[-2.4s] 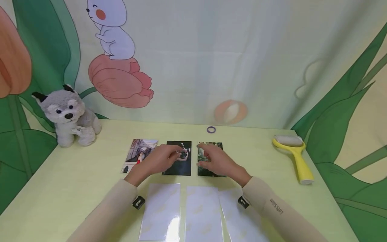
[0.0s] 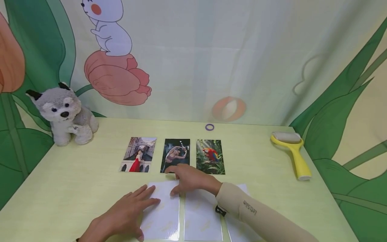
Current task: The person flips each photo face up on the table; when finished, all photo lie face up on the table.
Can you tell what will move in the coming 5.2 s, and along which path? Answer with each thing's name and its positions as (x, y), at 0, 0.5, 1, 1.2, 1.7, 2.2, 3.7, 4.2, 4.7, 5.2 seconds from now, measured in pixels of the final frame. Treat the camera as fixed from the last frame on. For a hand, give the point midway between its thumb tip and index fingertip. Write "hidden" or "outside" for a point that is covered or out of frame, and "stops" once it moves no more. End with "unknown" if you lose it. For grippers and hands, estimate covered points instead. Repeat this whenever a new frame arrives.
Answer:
waterfall photo: (161, 210) (161, 209) (160, 204) (158, 190) (161, 178) (162, 173) (157, 172) (152, 164) (151, 157) (153, 158)
left hand: (158, 212) (158, 212) (160, 204) (164, 196) (170, 190) (167, 179) (158, 160) (149, 151) (144, 146) (147, 147)
right hand: (170, 178) (172, 173) (169, 174) (170, 164) (174, 155) (175, 150) stops

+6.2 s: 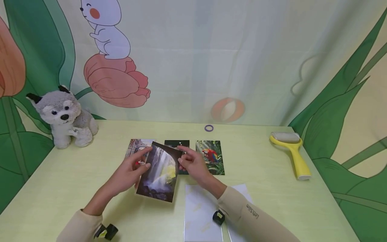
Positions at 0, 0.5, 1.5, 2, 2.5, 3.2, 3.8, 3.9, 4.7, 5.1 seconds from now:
waterfall photo: (160, 172) (158, 178) (154, 178) (153, 190) (147, 199) (144, 204) stops
left hand: (156, 154) (156, 155) (150, 157) (150, 169) (148, 179) (146, 184) (145, 185) (144, 185) (145, 179) (161, 177)
right hand: (179, 151) (177, 154) (170, 168) (167, 177) (162, 188) (158, 193) (158, 195) (157, 195) (177, 180) (201, 172)

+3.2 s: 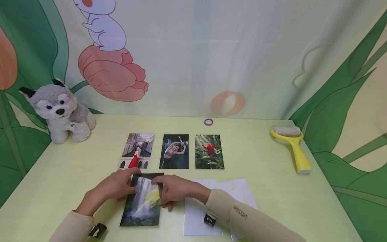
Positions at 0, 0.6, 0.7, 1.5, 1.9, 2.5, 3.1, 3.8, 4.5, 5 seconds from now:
left hand: (145, 179) (144, 181) (143, 180) (144, 175) (160, 172) (194, 206) (193, 212) unknown
right hand: (158, 188) (157, 190) (157, 190) (176, 175) (201, 168) (205, 173) (203, 174) (201, 175) (200, 172) (199, 170)

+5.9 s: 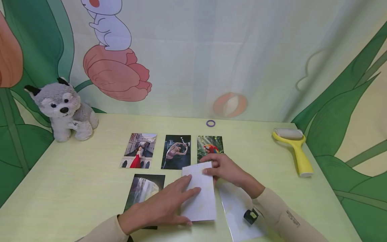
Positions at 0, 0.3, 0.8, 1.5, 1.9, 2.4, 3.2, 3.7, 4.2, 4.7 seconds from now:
photo of woman sitting in forest: (198, 192) (199, 181) (200, 168) (193, 179) (191, 174) (189, 168) (181, 152) (182, 154) (190, 164) (190, 175)
left hand: (197, 199) (203, 191) (200, 176) (195, 166) (189, 161) (183, 156) (171, 144) (173, 145) (181, 152) (182, 154)
right hand: (201, 163) (203, 153) (207, 144) (203, 147) (202, 145) (203, 147) (202, 145) (204, 145) (208, 146) (203, 148)

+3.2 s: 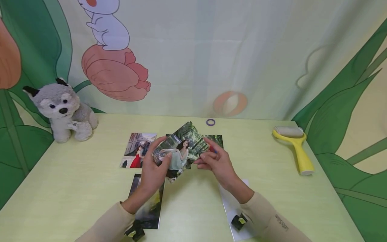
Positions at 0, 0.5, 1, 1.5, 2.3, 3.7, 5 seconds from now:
photo of woman sitting in forest: (181, 152) (182, 154) (190, 163) (190, 174) (190, 171) (185, 203) (185, 202)
left hand: (171, 143) (172, 145) (181, 151) (182, 154) (179, 152) (181, 181) (180, 183)
right hand: (202, 144) (204, 144) (208, 145) (203, 148) (201, 162) (195, 188) (209, 173)

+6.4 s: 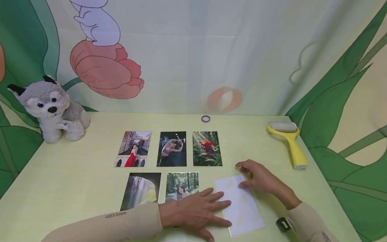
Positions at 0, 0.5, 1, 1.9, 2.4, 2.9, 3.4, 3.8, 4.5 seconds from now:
photo of woman with pink blossoms: (238, 204) (238, 204) (238, 204) (241, 201) (235, 192) (232, 186) (237, 170) (225, 178) (219, 156)
left hand: (221, 225) (220, 225) (221, 225) (223, 217) (227, 206) (234, 196) (233, 177) (223, 166) (207, 146)
right hand: (234, 171) (233, 171) (230, 175) (235, 172) (234, 164) (236, 159) (238, 154) (238, 152) (233, 155)

